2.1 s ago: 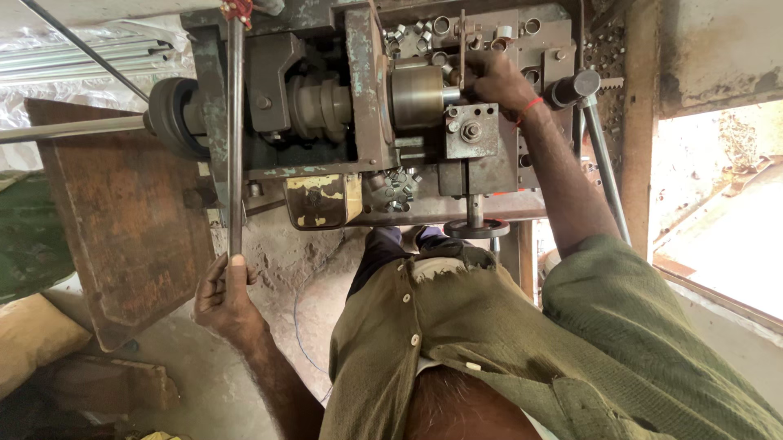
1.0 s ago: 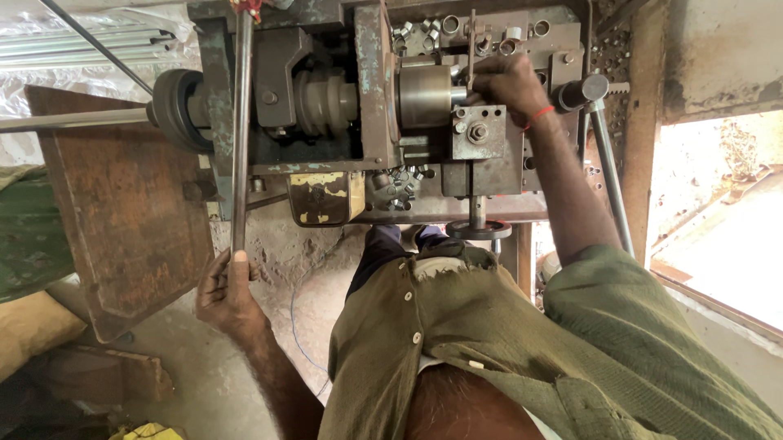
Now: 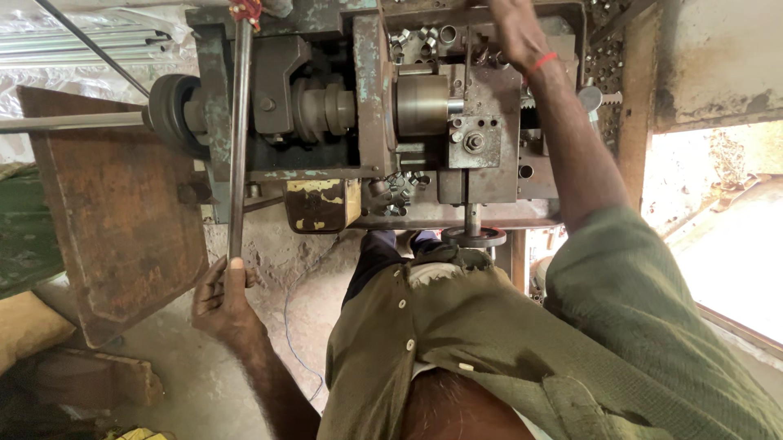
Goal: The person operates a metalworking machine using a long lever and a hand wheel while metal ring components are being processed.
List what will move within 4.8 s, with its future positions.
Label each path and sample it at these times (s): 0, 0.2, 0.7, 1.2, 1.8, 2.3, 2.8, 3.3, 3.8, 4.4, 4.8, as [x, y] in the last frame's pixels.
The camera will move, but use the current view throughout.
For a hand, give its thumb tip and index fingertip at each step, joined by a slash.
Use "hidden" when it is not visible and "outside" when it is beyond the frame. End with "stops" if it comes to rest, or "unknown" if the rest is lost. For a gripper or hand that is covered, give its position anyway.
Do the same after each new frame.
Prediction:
long steel lever with red cloth: [240, 138] [238, 137] [241, 136] [229, 138] [218, 133] [211, 134] [220, 134] [225, 135] [229, 132] [231, 128] [238, 116]
small metal ring: [526, 171] [526, 171] [526, 171] hidden hidden [509, 158] [512, 163] hidden hidden hidden hidden
left hand: [235, 264]/[227, 258] [235, 264]/[226, 258] [235, 264]/[227, 259] [228, 266]/[222, 261] [222, 262]/[215, 258] [216, 265]/[212, 260] [220, 262]/[215, 257] [225, 262]/[218, 258] [227, 259]/[220, 255] [227, 253]/[222, 248] [221, 244]/[215, 238]

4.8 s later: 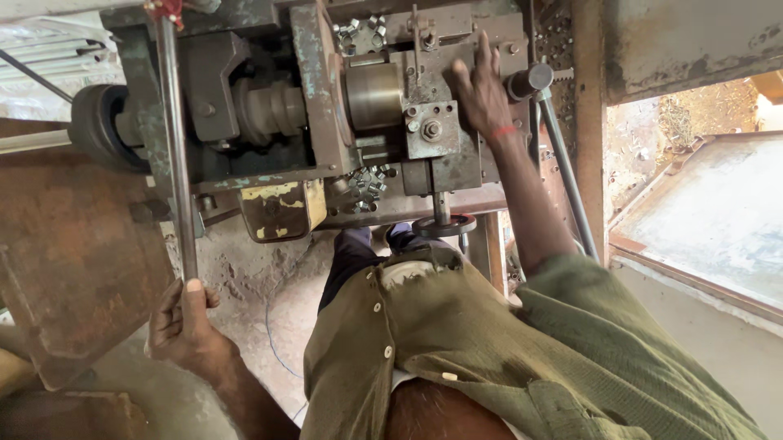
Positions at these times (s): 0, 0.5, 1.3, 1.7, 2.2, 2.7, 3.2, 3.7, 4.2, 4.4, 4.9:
long steel lever with red cloth: [179, 149] [212, 124] [227, 125] [189, 148] [177, 165] [164, 199] [159, 209] [159, 212] stops
black hand wheel: [444, 225] [444, 225] [444, 225] [444, 225] [446, 205] [456, 207] [449, 198] [441, 194] [447, 202] [442, 194] [428, 175]
left hand: [190, 286]/[183, 281] [207, 255]/[196, 250] [185, 234]/[190, 230] [79, 303]/[118, 278] [62, 354]/[99, 304] [64, 367]/[69, 344] [94, 350]/[53, 361] [100, 344]/[56, 358] [57, 377]/[79, 353] [50, 373]/[87, 352] [48, 373]/[83, 355]
right hand: [460, 63]/[478, 29] [549, 96]/[511, 91] [530, 161]/[531, 159] [505, 289]/[506, 276] [479, 253]/[486, 240] [437, 241]/[439, 234] [462, 257]/[455, 257] [445, 259]/[445, 258] [472, 239]/[472, 243] [438, 250]/[441, 250] [499, 231]/[472, 247]

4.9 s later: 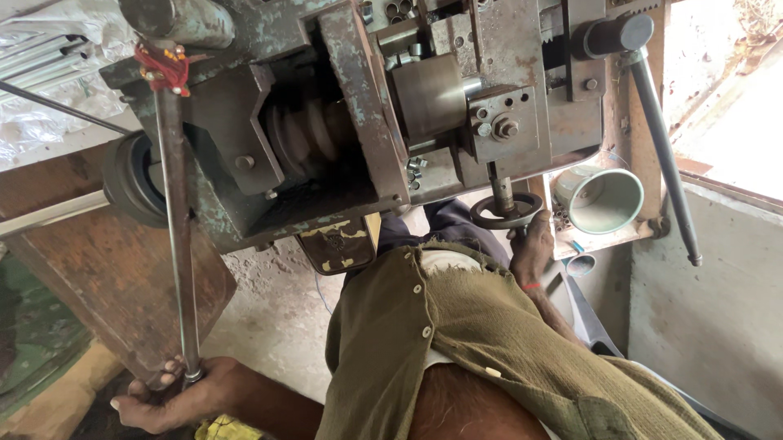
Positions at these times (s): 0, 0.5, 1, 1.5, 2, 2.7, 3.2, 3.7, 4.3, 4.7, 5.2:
left hand: [113, 410]/[140, 383] [113, 409]/[139, 383] [115, 410]/[141, 388] [147, 389]/[118, 393] [135, 408]/[153, 386] [146, 386]/[126, 389] [125, 413]/[129, 381] [119, 414]/[134, 381] [136, 400]/[123, 389] [139, 412]/[144, 385] [114, 416]/[132, 383]
right hand: [550, 216]/[515, 226] [566, 209]/[526, 225] [568, 203]/[533, 229] [487, 209]/[485, 205] [514, 214]/[517, 209] [494, 213]/[490, 210] [558, 207]/[525, 226] [562, 200]/[531, 228] [511, 226]/[503, 233] [499, 209]/[507, 211] [484, 220]/[480, 216]

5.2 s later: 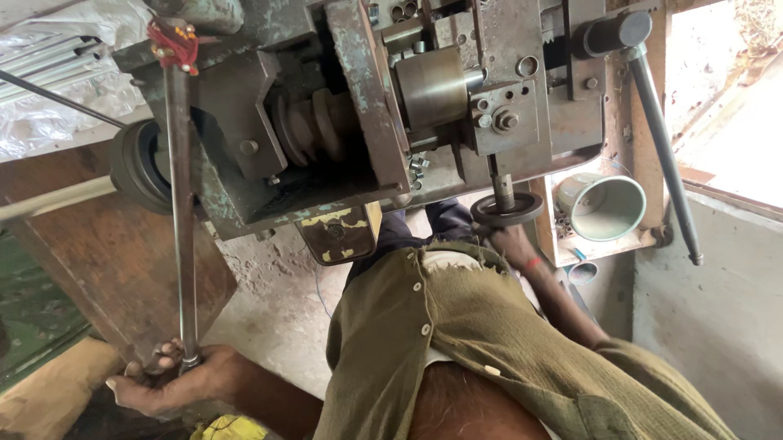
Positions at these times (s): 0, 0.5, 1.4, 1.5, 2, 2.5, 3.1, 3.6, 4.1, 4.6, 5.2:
left hand: [115, 395]/[134, 365] [150, 370]/[115, 376] [111, 391]/[140, 367] [112, 390]/[140, 367] [111, 394]/[135, 365] [141, 379]/[106, 381] [115, 394]/[131, 369] [124, 386]/[121, 364] [149, 387]/[120, 385] [116, 400]/[125, 374] [116, 398]/[123, 365]
right hand: [485, 217]/[481, 214] [561, 197]/[527, 223] [520, 212]/[513, 221] [520, 227]/[510, 234] [481, 216]/[479, 206] [492, 223]/[485, 227] [562, 199]/[530, 225] [496, 203]/[496, 211] [510, 211]/[505, 209] [505, 217]/[503, 211] [562, 201]/[526, 214]

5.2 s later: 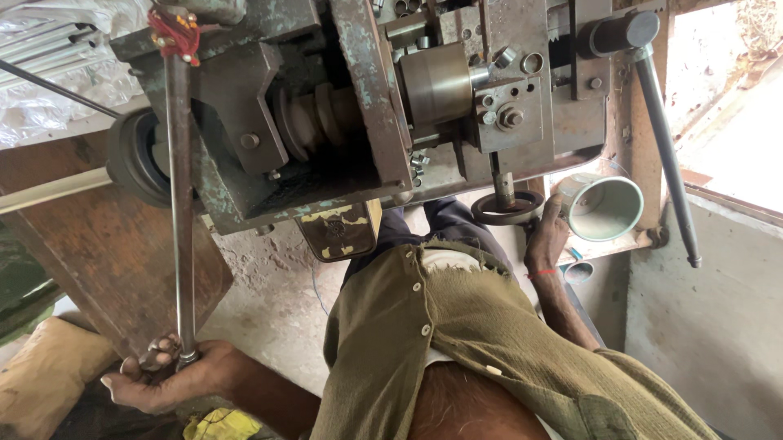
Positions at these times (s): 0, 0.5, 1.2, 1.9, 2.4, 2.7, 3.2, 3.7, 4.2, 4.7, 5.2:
left hand: [113, 394]/[121, 361] [106, 388]/[135, 363] [159, 364]/[129, 375] [106, 390]/[130, 362] [147, 360]/[109, 370] [133, 377]/[114, 365] [112, 386]/[130, 358] [165, 355]/[121, 378] [123, 390]/[113, 363] [132, 378]/[127, 363] [115, 389]/[132, 361]
right hand: [562, 200]/[526, 213] [546, 200]/[524, 222] [482, 218]/[488, 224] [481, 226]/[477, 228] [560, 197]/[527, 223] [561, 197]/[531, 226] [511, 206]/[508, 211] [503, 213]/[504, 209] [487, 214]/[490, 212] [558, 198]/[526, 212] [555, 199]/[530, 228]

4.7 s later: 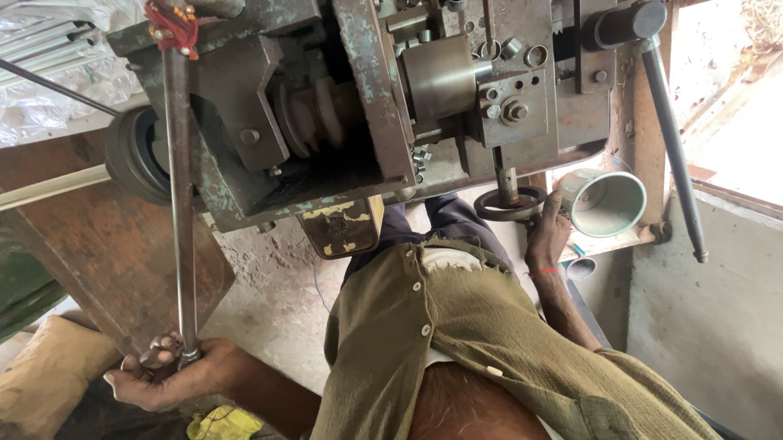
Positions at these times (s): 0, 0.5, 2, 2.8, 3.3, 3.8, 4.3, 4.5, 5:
long steel lever with red cloth: [182, 200] [183, 202] [186, 201] [188, 204] [191, 200] [194, 204] stops
left hand: [134, 374]/[128, 359] [116, 385]/[133, 357] [121, 390]/[122, 360] [112, 383]/[138, 357] [114, 384]/[137, 354] [153, 361]/[114, 374] [116, 385]/[138, 357] stops
right hand: [563, 194]/[530, 208] [560, 195]/[534, 224] [497, 219]/[491, 224] [548, 202]/[522, 213] [521, 227]/[509, 235] [480, 218]/[480, 220] [514, 209]/[502, 216] [563, 199]/[533, 197] [573, 194]/[538, 219]

